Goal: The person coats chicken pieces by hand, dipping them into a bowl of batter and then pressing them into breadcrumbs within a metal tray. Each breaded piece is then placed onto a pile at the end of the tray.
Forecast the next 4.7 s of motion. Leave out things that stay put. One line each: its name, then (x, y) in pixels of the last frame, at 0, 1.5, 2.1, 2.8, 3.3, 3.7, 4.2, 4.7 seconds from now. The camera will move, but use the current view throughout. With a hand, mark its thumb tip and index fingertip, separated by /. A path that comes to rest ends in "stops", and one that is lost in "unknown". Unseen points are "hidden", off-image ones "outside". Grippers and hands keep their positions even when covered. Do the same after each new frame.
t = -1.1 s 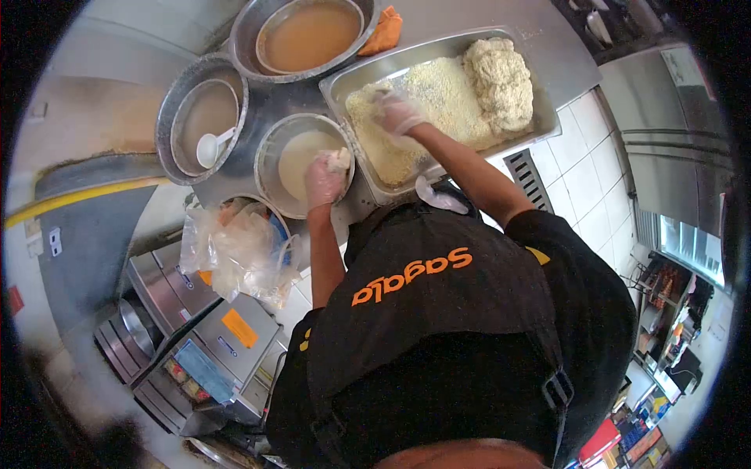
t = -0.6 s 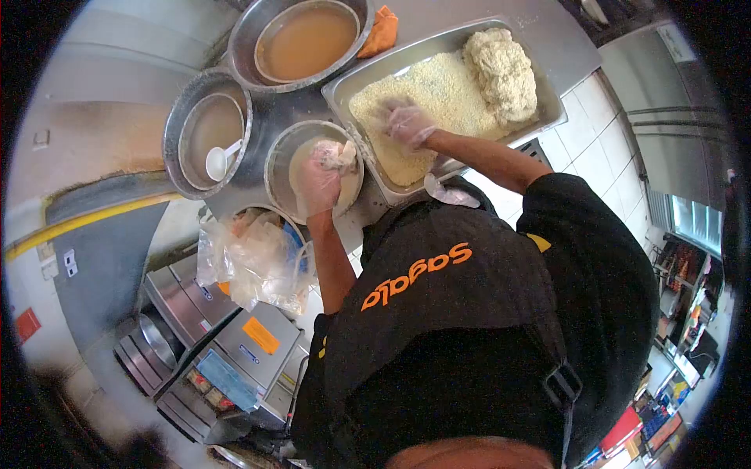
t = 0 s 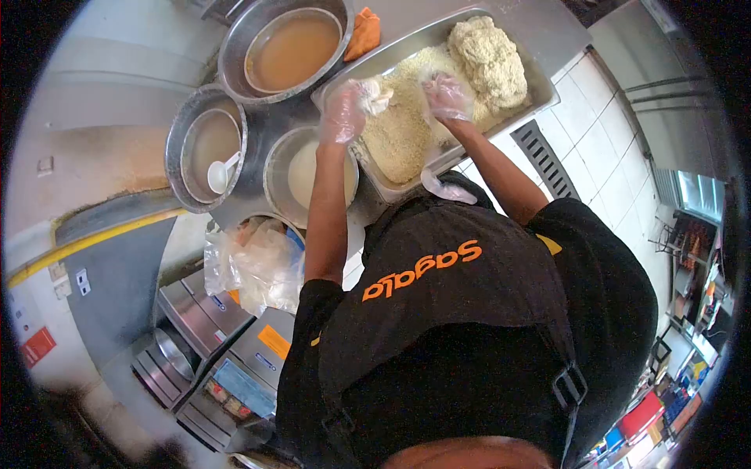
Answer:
battered chicken piece: (375, 96) hidden (381, 116) hidden hidden hidden hidden hidden
left hand: (354, 103)/(362, 91) (345, 207)/(343, 209) (314, 214)/(317, 194) (308, 216)/(310, 199) (306, 216)/(306, 199) (306, 211)/(308, 196) (305, 212)/(306, 196) (299, 214)/(301, 199)
right hand: (426, 83)/(433, 82) (384, 90)/(378, 84) (433, 112)/(439, 110) (377, 139)/(367, 139) (349, 116)/(350, 112) (400, 158)/(397, 154) (372, 157)/(369, 154) (366, 103)/(372, 98)

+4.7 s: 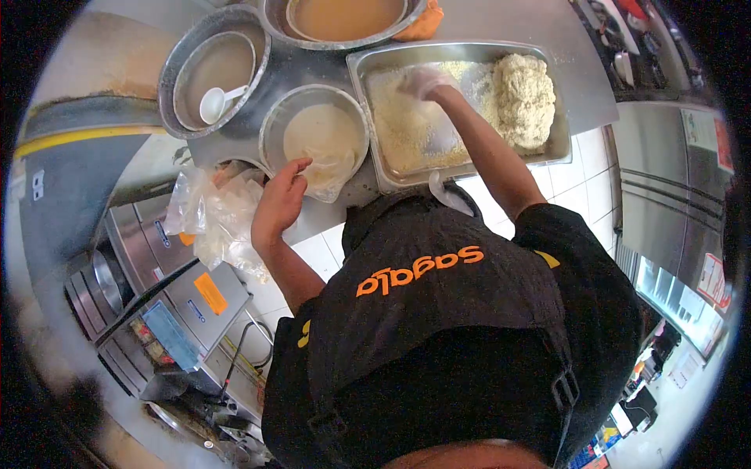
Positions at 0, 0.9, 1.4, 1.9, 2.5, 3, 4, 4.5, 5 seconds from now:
left hand: (301, 178)/(306, 162) (288, 178)/(291, 164) (289, 191)/(291, 174) (297, 191)/(299, 173) (304, 186)/(306, 167) (297, 189)/(298, 170) (306, 195)/(307, 176) (310, 184)/(312, 166) (311, 182)/(313, 165)
right hand: (401, 88)/(407, 86) (399, 90)/(409, 92) (399, 101)/(411, 93) (422, 112)/(410, 103) (400, 156)/(395, 140) (403, 107)/(406, 100) (409, 108)/(405, 94) (427, 113)/(432, 100) (389, 149)/(382, 136)

